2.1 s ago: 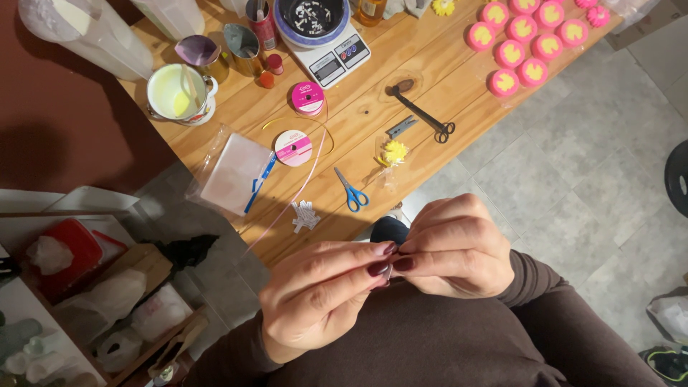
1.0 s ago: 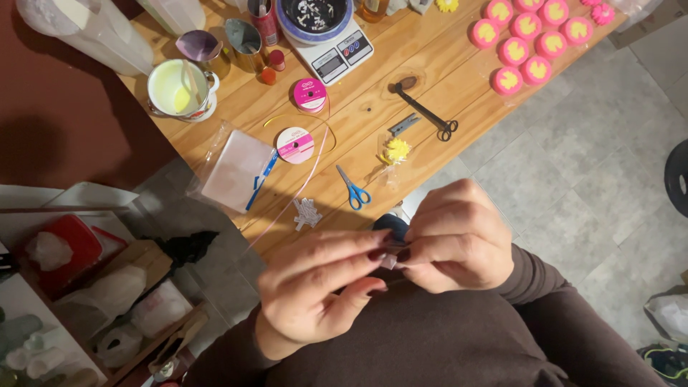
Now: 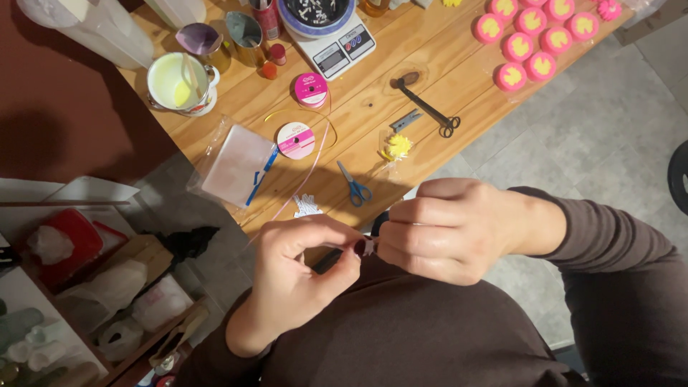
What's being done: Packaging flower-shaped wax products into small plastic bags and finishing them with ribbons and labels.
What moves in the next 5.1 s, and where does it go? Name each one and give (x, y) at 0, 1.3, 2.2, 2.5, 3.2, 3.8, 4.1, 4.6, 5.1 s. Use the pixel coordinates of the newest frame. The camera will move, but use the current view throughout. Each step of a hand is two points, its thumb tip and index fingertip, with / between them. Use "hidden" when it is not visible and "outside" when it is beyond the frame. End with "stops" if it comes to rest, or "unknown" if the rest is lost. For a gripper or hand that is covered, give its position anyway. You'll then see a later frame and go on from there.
yellow wax flower in clear bag: (398, 147) (402, 165) (416, 151) (410, 156) (407, 152) (406, 154) (407, 149) (407, 153) (407, 157)
small white sticker label: (370, 247) (407, 163) (414, 153) (408, 159) (401, 165) (401, 163) hidden hidden hidden
left hand: (355, 250)/(356, 245) (393, 162)/(382, 163) (403, 153)/(403, 149) (401, 160)/(404, 154) (397, 163)/(401, 152) (400, 167)/(401, 149) (400, 164)/(406, 157) (390, 179)/(397, 164) (391, 179)/(401, 164)
right hand: (398, 250)/(381, 240) (414, 160)/(414, 160) (424, 152)/(423, 154) (418, 158)/(419, 158) (408, 162)/(412, 160) (407, 160)/(418, 157) stops

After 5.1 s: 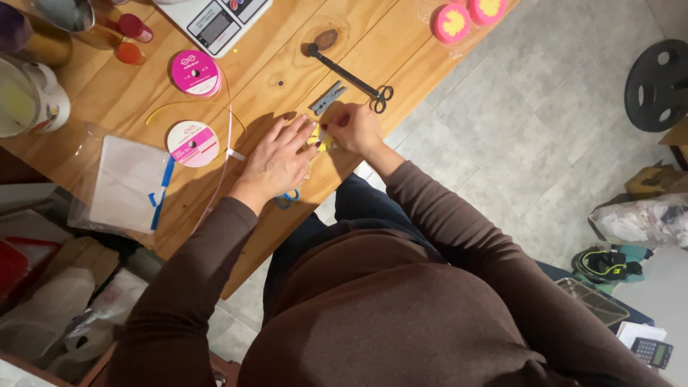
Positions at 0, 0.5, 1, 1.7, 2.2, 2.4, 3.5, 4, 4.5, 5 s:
yellow wax flower in clear bag: (319, 139) (322, 144) (322, 146) (317, 155) (306, 152) (298, 167) (269, 195) (276, 201) (282, 197) (290, 188)
left hand: (305, 168)/(314, 147) (310, 156)/(318, 138) (310, 135)/(312, 128) (288, 132)/(304, 128) (282, 168)/(289, 153) (269, 178)/(274, 154) (259, 172)/(245, 152) (271, 184)/(260, 154) (258, 159)/(271, 154) (281, 171)/(281, 156)
right hand: (325, 128)/(337, 124) (329, 157)/(330, 127) (330, 157)/(327, 154) (339, 151)/(334, 150) (339, 141)/(332, 143) (333, 151)/(327, 153) (281, 203)/(278, 175) (290, 183)/(296, 179) (289, 159)/(290, 155) (304, 132)/(292, 125)

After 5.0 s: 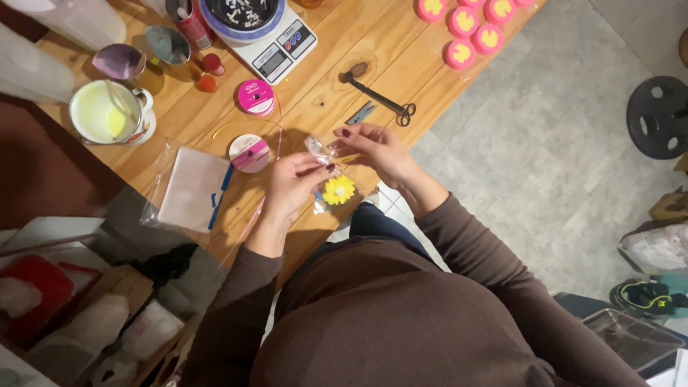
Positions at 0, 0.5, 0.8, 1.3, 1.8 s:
yellow wax flower in clear bag: (335, 185) (342, 169) (350, 152) (366, 70) (356, 54)
left hand: (329, 169)/(328, 159) (335, 151)/(333, 143) (331, 130)/(336, 128) (346, 108)/(342, 100) (330, 160)/(323, 153)
right hand: (350, 136)/(338, 133) (363, 169)/(356, 170) (377, 158)/(372, 154) (380, 71)/(375, 58) (378, 56)/(379, 39)

